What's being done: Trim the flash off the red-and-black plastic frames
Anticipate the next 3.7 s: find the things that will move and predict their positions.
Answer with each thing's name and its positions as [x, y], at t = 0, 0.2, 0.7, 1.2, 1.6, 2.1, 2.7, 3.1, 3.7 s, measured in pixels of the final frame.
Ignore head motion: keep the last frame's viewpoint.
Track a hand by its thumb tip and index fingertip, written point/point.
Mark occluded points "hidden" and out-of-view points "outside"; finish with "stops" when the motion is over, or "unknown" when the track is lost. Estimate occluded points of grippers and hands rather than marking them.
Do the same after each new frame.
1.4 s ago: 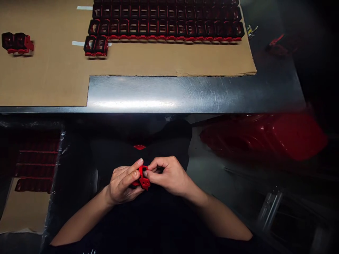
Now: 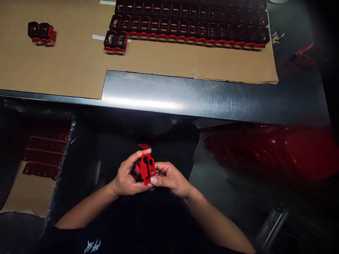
red-and-black plastic frame: [147, 169] [148, 170] [154, 167] [148, 168] [155, 169] [156, 174] [154, 166] [151, 165] [131, 157]
red-and-black plastic frame: [137, 171] [137, 171] [144, 172] [137, 169] [145, 173] [143, 179] [141, 169] [143, 169] hidden
left hand: [153, 186]/[142, 151] [153, 182]/[145, 152] [147, 174]/[147, 153] [152, 183]/[144, 151] [149, 173]/[154, 155] [148, 178]/[145, 168] [157, 181]/[143, 141] [148, 176]/[153, 148] [127, 175]/[134, 143]
right hand: [149, 181]/[146, 178] [151, 177]/[146, 168] [150, 177]/[148, 166] [155, 179]/[148, 175] [157, 172]/[154, 162] [161, 179]/[160, 170] [161, 164]/[152, 163] [154, 165]/[149, 160] [156, 152]/[152, 156]

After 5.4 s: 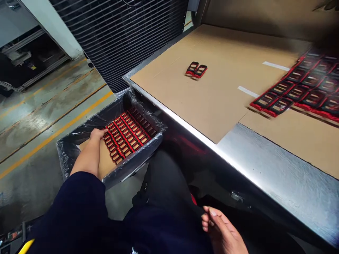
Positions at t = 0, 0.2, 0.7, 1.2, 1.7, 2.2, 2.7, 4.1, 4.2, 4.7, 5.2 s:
red-and-black plastic frame: hidden hidden [222, 230] outside outside outside outside outside outside outside outside
right hand: [209, 210]/[204, 208] [212, 213]/[206, 211] [202, 236]/[232, 209] outside outside outside outside outside outside outside outside

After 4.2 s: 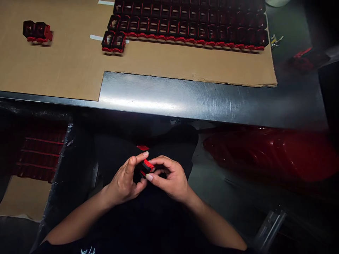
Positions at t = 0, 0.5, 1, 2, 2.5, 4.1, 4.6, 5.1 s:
red-and-black plastic frame: [147, 167] [145, 176] [142, 169] [140, 173] [140, 169] [71, 191] hidden hidden
left hand: [145, 174]/[133, 158] [145, 182]/[128, 164] [143, 180]/[147, 154] [145, 182]/[135, 160] [145, 182]/[134, 155] [74, 193]/[74, 192] unknown
right hand: [146, 176]/[146, 164] [151, 175]/[148, 165] [147, 174]/[142, 176] [146, 172]/[143, 171] [144, 176]/[140, 173] unknown

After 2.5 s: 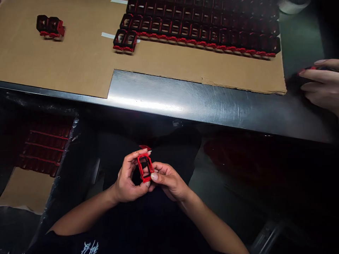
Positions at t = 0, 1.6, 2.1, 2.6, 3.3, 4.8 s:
red-and-black plastic frame: [145, 168] [72, 185] hidden hidden hidden hidden
red-and-black plastic frame: [130, 41] [130, 41] [130, 41] [127, 40] [156, 143] [156, 165]
red-and-black plastic frame: [119, 40] [119, 40] [119, 40] [116, 37] [146, 143] [143, 168]
left hand: [149, 181]/[140, 153] [75, 188]/[75, 187] unknown

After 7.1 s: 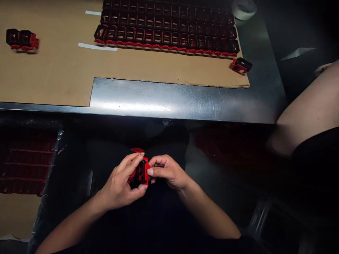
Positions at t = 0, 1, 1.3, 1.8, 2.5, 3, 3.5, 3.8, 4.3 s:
red-and-black plastic frame: [144, 171] [142, 171] [143, 170] [141, 180] [140, 173] [142, 172] [132, 161] [129, 161] [32, 87]
red-and-black plastic frame: [133, 176] [131, 176] [132, 176] [130, 185] [127, 175] [129, 174] [126, 164] [124, 165] hidden
left hand: [141, 178]/[144, 153] [145, 181]/[141, 156] [143, 179]/[142, 154] [139, 187]/[146, 163] [142, 182]/[141, 159] [147, 184]/[137, 157] [151, 170]/[128, 148] [146, 168]/[129, 148] [68, 100]/[51, 91]
right hand: [146, 171]/[147, 171] [148, 168]/[139, 168] [147, 168]/[140, 168] [145, 179]/[144, 180] [146, 173]/[141, 174] [148, 168]/[136, 166] [141, 153]/[135, 148] [138, 151]/[133, 149] [150, 145]/[148, 144]

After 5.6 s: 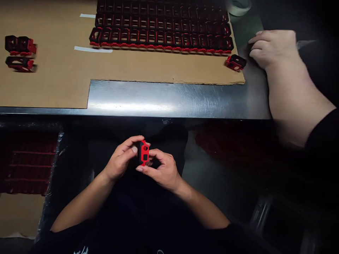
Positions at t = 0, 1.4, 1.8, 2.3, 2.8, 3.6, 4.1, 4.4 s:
red-and-black plastic frame: [144, 153] [140, 161] [139, 159] [141, 163] [142, 163] [143, 169] [142, 165] [142, 166]
left hand: [138, 146]/[143, 139] [137, 171]/[135, 150] [144, 169]/[134, 147] [143, 169]/[136, 148] [144, 169]/[126, 157] [138, 173]/[128, 159] [142, 175]/[126, 142] [143, 174]/[128, 149]
right hand: [137, 168]/[140, 158] [140, 169]/[140, 167] [140, 171]/[138, 168] [143, 167]/[139, 162] [143, 173]/[142, 156] [145, 171]/[138, 161] [146, 160]/[141, 169] [146, 160]/[140, 164]

